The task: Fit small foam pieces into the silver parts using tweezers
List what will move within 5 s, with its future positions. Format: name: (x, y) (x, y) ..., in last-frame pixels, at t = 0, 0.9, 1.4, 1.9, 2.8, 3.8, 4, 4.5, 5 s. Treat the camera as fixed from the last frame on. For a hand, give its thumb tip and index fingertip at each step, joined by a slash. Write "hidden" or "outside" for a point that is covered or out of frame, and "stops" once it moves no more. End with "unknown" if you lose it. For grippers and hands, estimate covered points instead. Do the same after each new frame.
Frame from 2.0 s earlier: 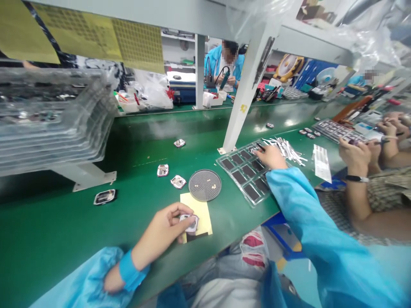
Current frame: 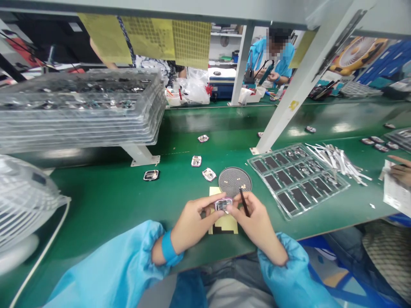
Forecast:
black tweezers: (244, 203) (238, 201) (239, 203) (239, 208) (260, 178) (242, 211) (244, 211) (245, 211) (246, 213)
silver watch-case part: (223, 204) (223, 206) (222, 208) (220, 207) hidden (164, 151) stops
silver watch-case part: (203, 139) (203, 139) (203, 139) (203, 139) (189, 140) (211, 217) stops
left hand: (224, 212)/(225, 196) (223, 210)/(225, 204) (222, 212)/(228, 205) (218, 210)/(225, 203) (192, 141)/(188, 137) (215, 214)/(223, 210) (214, 213)/(224, 208) (213, 214)/(222, 209) (212, 218)/(223, 209)
right hand: (228, 206)/(232, 204) (221, 206)/(228, 208) (219, 210)/(228, 211) (228, 209)/(226, 207) (252, 179)/(247, 186) (232, 216)/(235, 215) stops

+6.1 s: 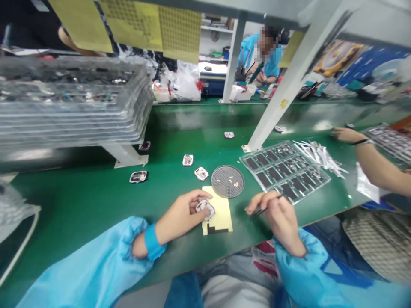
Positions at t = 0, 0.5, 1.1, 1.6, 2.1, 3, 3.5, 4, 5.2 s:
black tweezers: (266, 207) (286, 144) (283, 145) (288, 145) (238, 206) (233, 196) (235, 196) (231, 197) (229, 199)
silver watch-case part: (205, 209) (207, 207) (210, 202) (211, 204) (213, 204) (214, 200) (215, 201) stops
small dark circuit board: hidden hidden hidden (283, 147) (221, 214) (214, 200) hidden hidden hidden
left hand: (211, 211)/(213, 200) (216, 204)/(214, 201) (209, 197)/(215, 193) (216, 204)/(217, 194) (214, 200)/(217, 194) (215, 207)/(216, 190) (216, 208)/(216, 190) (216, 205)/(218, 192) (214, 207)/(218, 201)
right hand: (272, 197)/(265, 204) (279, 148)/(284, 150) (279, 152)/(282, 150) (281, 150)/(284, 146) (223, 215)/(228, 211) (220, 201)/(224, 211) (219, 202)/(223, 195) (217, 203)/(221, 194) (214, 203)/(219, 206)

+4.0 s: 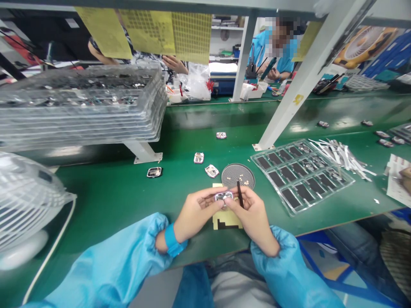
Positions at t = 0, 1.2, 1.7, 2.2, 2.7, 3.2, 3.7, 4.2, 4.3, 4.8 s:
black tweezers: (240, 195) (238, 197) (272, 210) (258, 210) (255, 235) (257, 213) (255, 207) (254, 210) (254, 211) (266, 200)
silver watch-case part: (224, 198) (224, 201) (223, 201) (225, 202) (225, 204) (225, 199) (227, 197) (227, 198) (225, 198) (178, 144)
left hand: (225, 202)/(227, 189) (223, 203)/(227, 198) (226, 201)/(226, 195) (226, 202)/(228, 195) (224, 203)/(228, 196) (224, 197)/(224, 193) (223, 198)/(224, 193) (223, 196)/(223, 193) (222, 195)/(223, 192) (177, 145)/(179, 142)
right hand: (226, 200)/(230, 192) (223, 200)/(228, 204) (268, 207)/(257, 209) (253, 212)/(247, 208) (243, 237)/(237, 229) (251, 215)/(246, 212) (249, 208)/(247, 205) (253, 212)/(246, 212) (255, 211)/(248, 213) (264, 198)/(259, 199)

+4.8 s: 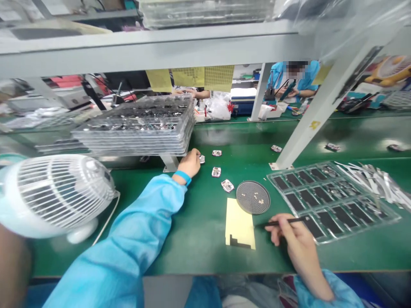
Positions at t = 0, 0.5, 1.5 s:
black tweezers: (283, 222) (283, 222) (267, 224)
silver watch-case part: (217, 153) (221, 151) (231, 218)
left hand: (200, 158)/(201, 156) (226, 157)/(219, 153) (235, 216)/(235, 213)
right hand: (280, 220)/(275, 221) (271, 224)/(275, 222) (251, 226)/(257, 222)

